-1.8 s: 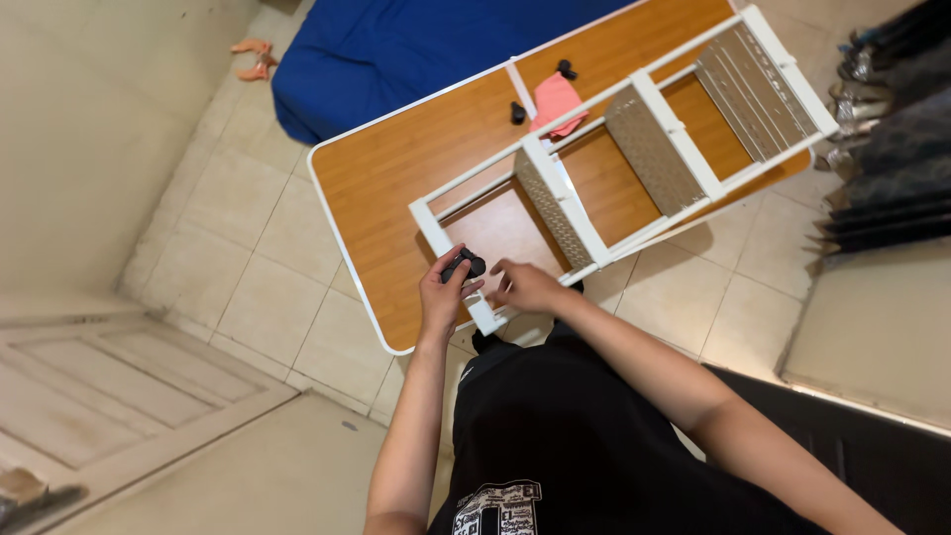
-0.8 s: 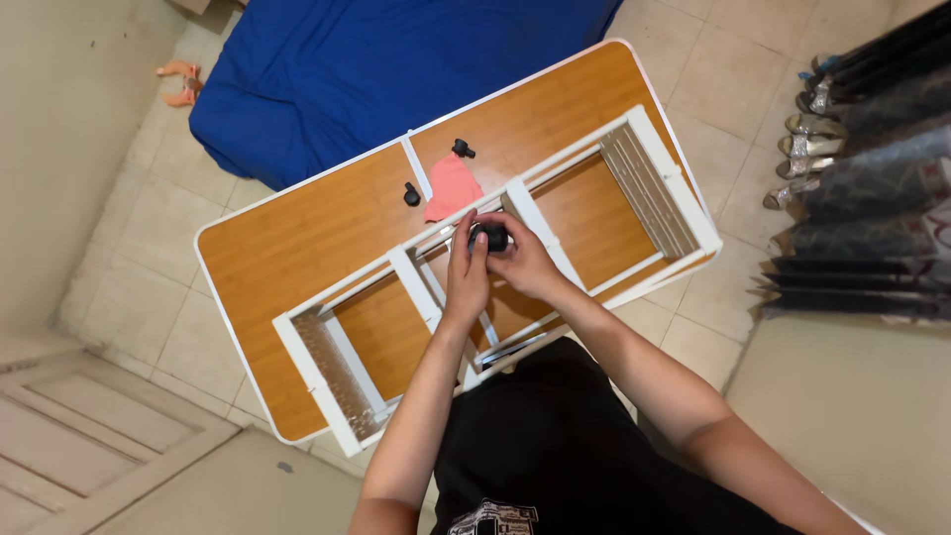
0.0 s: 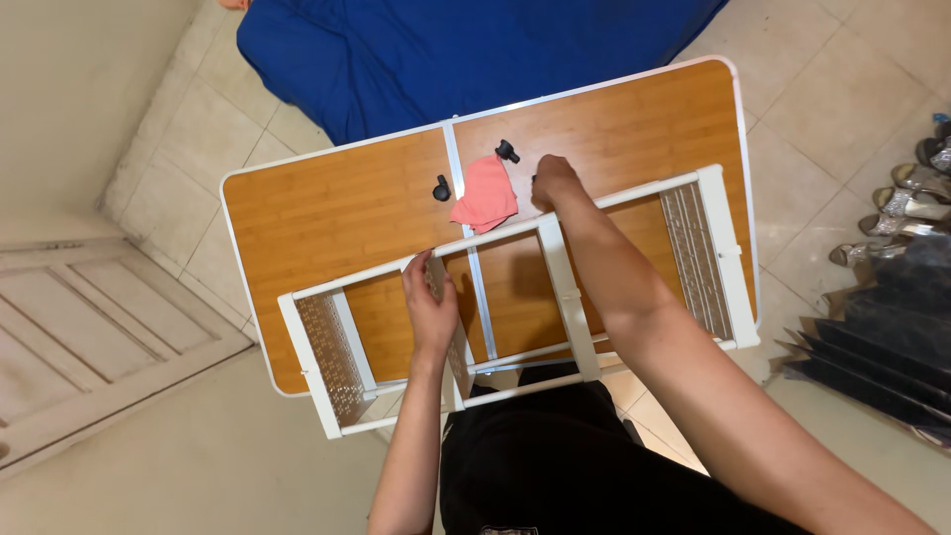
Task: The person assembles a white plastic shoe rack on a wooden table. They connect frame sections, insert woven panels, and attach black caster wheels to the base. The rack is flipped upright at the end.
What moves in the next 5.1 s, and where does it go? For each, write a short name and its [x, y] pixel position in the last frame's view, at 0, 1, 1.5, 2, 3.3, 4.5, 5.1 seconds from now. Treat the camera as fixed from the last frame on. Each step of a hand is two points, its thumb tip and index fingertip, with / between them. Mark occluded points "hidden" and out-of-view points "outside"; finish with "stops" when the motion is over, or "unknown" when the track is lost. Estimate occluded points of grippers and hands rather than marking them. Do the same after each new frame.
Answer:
white plastic shoe rack: [513, 297] [512, 315] [507, 300] [506, 323] [410, 314] [427, 328] [432, 322]
left hand: [447, 277]/[429, 252] [439, 319]/[403, 293] [455, 321]/[429, 285] [415, 363]/[392, 326] [367, 161]/[301, 101] [361, 369]/[335, 391] [379, 352]/[359, 379]
right hand: [544, 200]/[548, 191] [554, 294]/[583, 257] [572, 291]/[585, 252] [547, 275]/[568, 232] [416, 405]/[409, 377] [484, 320]/[514, 285] [488, 320]/[514, 289]

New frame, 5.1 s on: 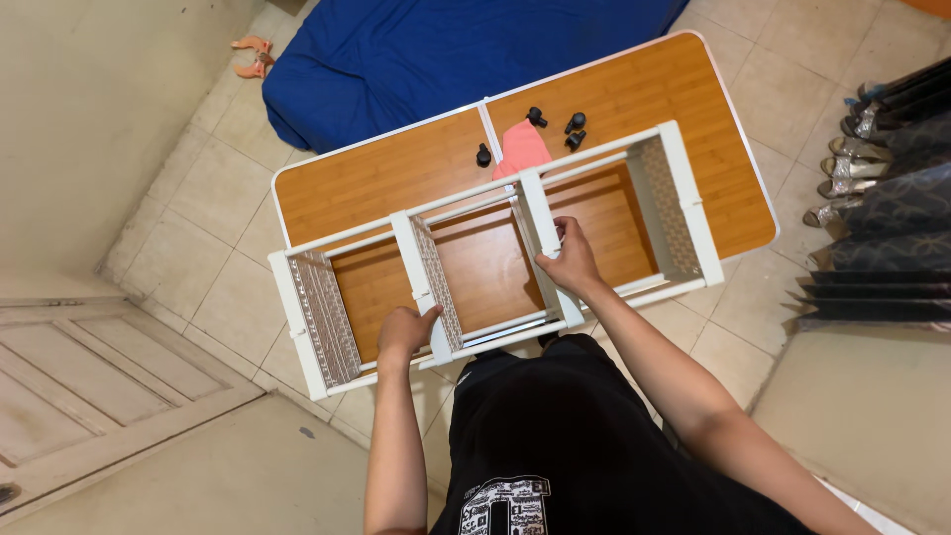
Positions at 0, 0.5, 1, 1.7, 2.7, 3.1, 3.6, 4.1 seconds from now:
white plastic shoe rack: [490, 260] [470, 269] [470, 274] [460, 256] [463, 259] [476, 249] [480, 245] [508, 253]
black caster wheel: [575, 140] [575, 140] [575, 140] [553, 148] [602, 133] [634, 162] [659, 169] [655, 151]
left hand: [441, 307]/[423, 339] [424, 315]/[406, 338] [512, 233]/[491, 216] [582, 168]/[569, 152] [585, 173]/[581, 160] [604, 185]/[601, 164] [608, 197]/[601, 174] [636, 169]/[619, 140]
right hand: [539, 254]/[557, 221] [514, 255]/[529, 225] [543, 237]/[539, 224] [576, 150]/[560, 143] [607, 141]/[599, 128] [636, 173]/[633, 154] [662, 178]/[660, 159] [660, 160]/[652, 142]

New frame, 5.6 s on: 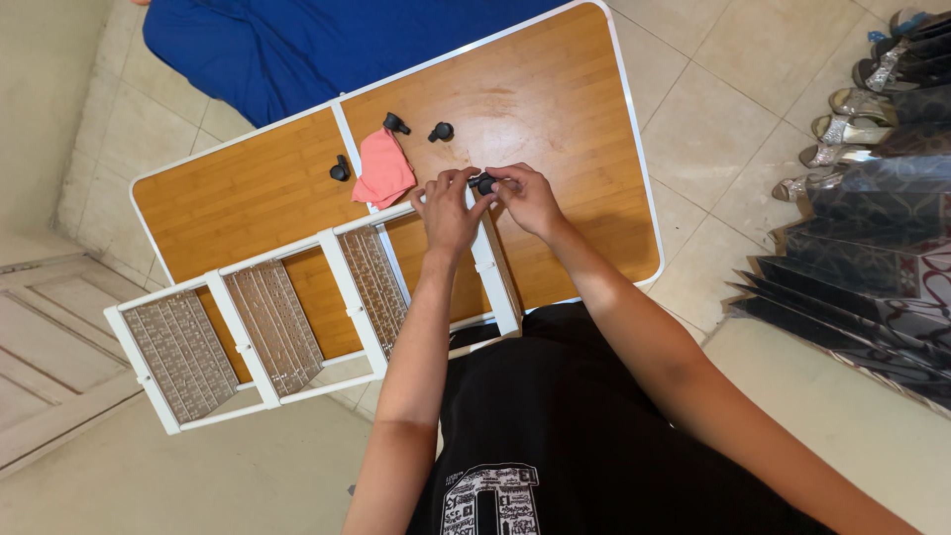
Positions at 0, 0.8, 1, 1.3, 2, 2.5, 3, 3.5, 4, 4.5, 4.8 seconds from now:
black caster wheel: [483, 183] [483, 184] [481, 184] [480, 181] [479, 175] [478, 180] [486, 196] [484, 193] [489, 196] [495, 198] [490, 189]
left hand: [495, 198]/[478, 173] [494, 195]/[474, 180] [494, 195]/[473, 177] [482, 204]/[446, 169] [483, 214]/[459, 175] [479, 216]/[459, 178] [484, 218]/[459, 178] stops
right hand: [495, 186]/[486, 171] [552, 127]/[541, 127] [490, 177]/[486, 174] [477, 181]/[479, 180] [475, 180]/[475, 173] [478, 186]/[478, 176] [479, 178]/[483, 191] [490, 175]/[491, 192] [483, 175]/[485, 187] [502, 179]/[491, 188] [491, 205]/[478, 174]

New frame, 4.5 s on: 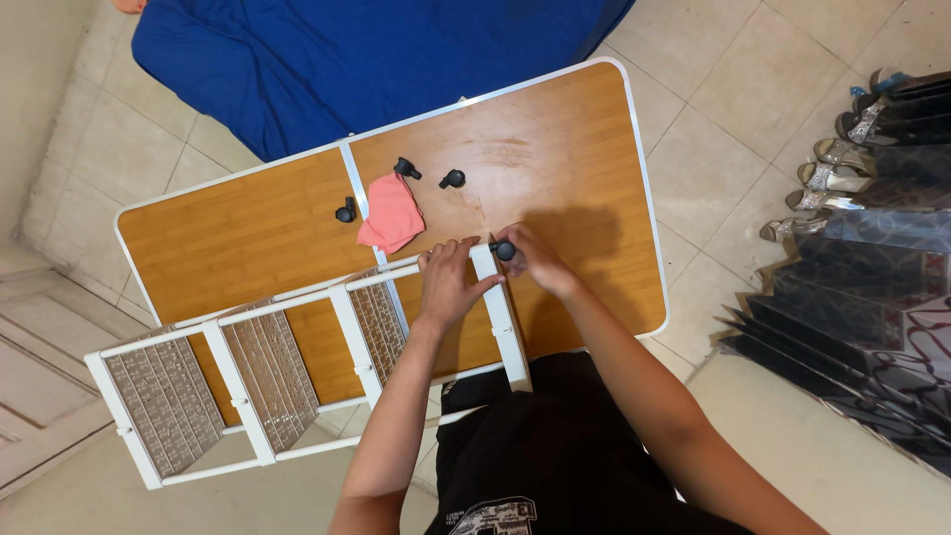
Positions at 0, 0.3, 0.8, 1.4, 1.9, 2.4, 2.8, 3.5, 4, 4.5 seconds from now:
left hand: [503, 281]/[477, 239] [503, 281]/[478, 239] [504, 284]/[477, 242] [509, 293]/[466, 240] [510, 297]/[451, 219] [508, 299]/[468, 229] [507, 299]/[469, 231] [508, 288]/[483, 245] stops
right hand: [512, 232]/[499, 238] [505, 263]/[493, 233] [496, 233]/[497, 245] [490, 202]/[470, 225] [484, 218]/[470, 249] [484, 232]/[479, 253] [488, 233]/[477, 251] [500, 244]/[498, 243] [498, 243]/[503, 253] [505, 239]/[505, 245]

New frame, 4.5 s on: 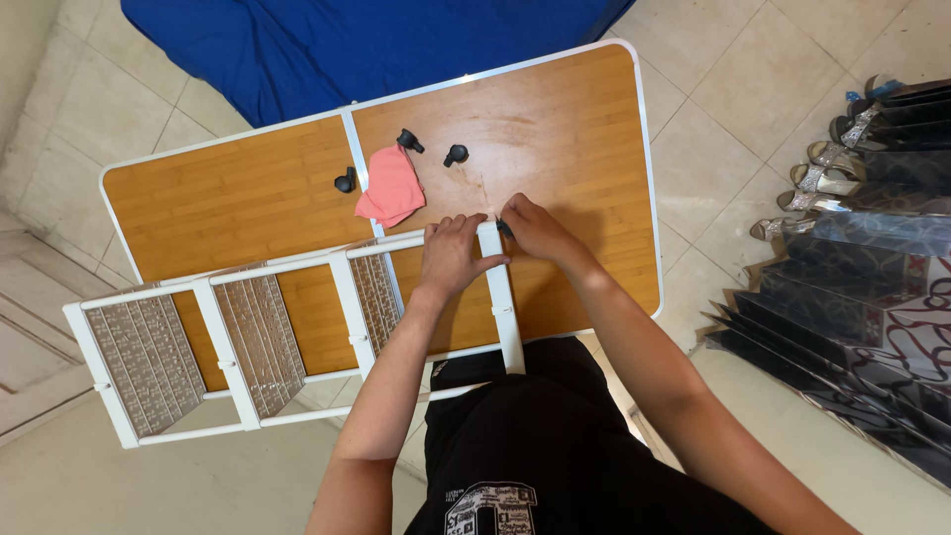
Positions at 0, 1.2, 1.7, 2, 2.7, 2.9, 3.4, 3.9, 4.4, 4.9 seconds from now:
white plastic shoe rack: [297, 333] [297, 332] [292, 333] [294, 336] [296, 333] [296, 333] [295, 332] [292, 338] [295, 355] [295, 355]
left hand: [508, 263]/[482, 217] [508, 267]/[488, 219] [506, 264]/[488, 220] [508, 263]/[491, 220] [505, 261]/[490, 219] [507, 260]/[489, 217] [503, 258]/[485, 215] [484, 246]/[465, 209] [347, 208]/[346, 195] [343, 208]/[345, 193]
right hand: [507, 211]/[507, 219] [506, 204]/[514, 234] [505, 214]/[501, 233] [505, 213]/[499, 231] [498, 213]/[495, 225] [504, 230]/[503, 201] [521, 212]/[513, 235] [524, 208]/[517, 217] [394, 214]/[389, 210] [359, 218]/[357, 187]

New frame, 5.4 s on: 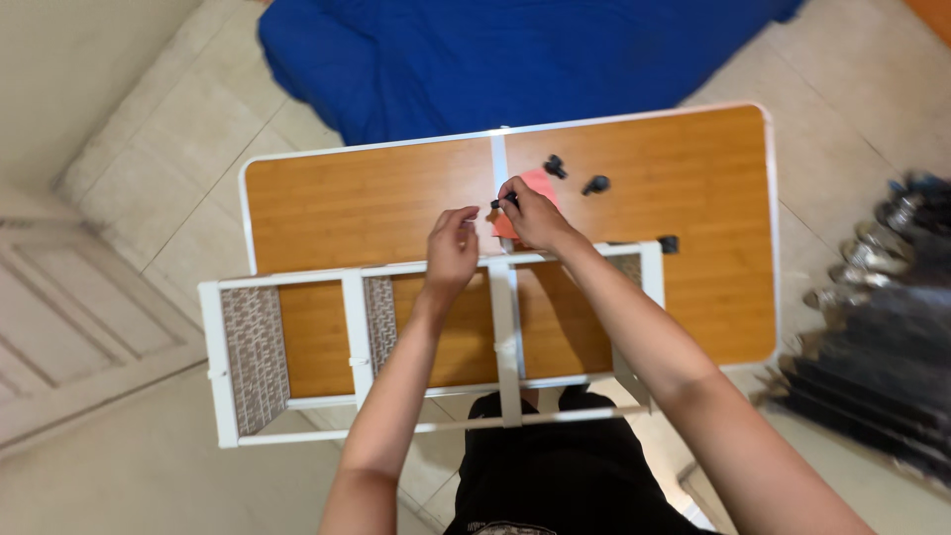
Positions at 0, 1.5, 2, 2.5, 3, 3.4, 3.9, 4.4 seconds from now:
white plastic shoe rack: [434, 345] [455, 313] [457, 310] [454, 310] [452, 311] [449, 311] stops
black caster wheel: [505, 201] [664, 359] [657, 361] [655, 363] [648, 368] [640, 362] stops
small metal wrench: hidden hidden [674, 362] [671, 357] [661, 358] [647, 354] [643, 352] hidden
left hand: [471, 225]/[476, 210] [647, 381]/[645, 330] [656, 387]/[630, 326] [665, 381]/[628, 328] [666, 379]/[629, 329] [673, 379]/[621, 330] [662, 374]/[621, 330] [667, 380]/[621, 334]
right hand: [501, 202]/[504, 196] [665, 371]/[656, 352] [657, 376]/[649, 351] [656, 372]/[651, 351] [654, 365]/[648, 349] [646, 358]/[638, 354] stops

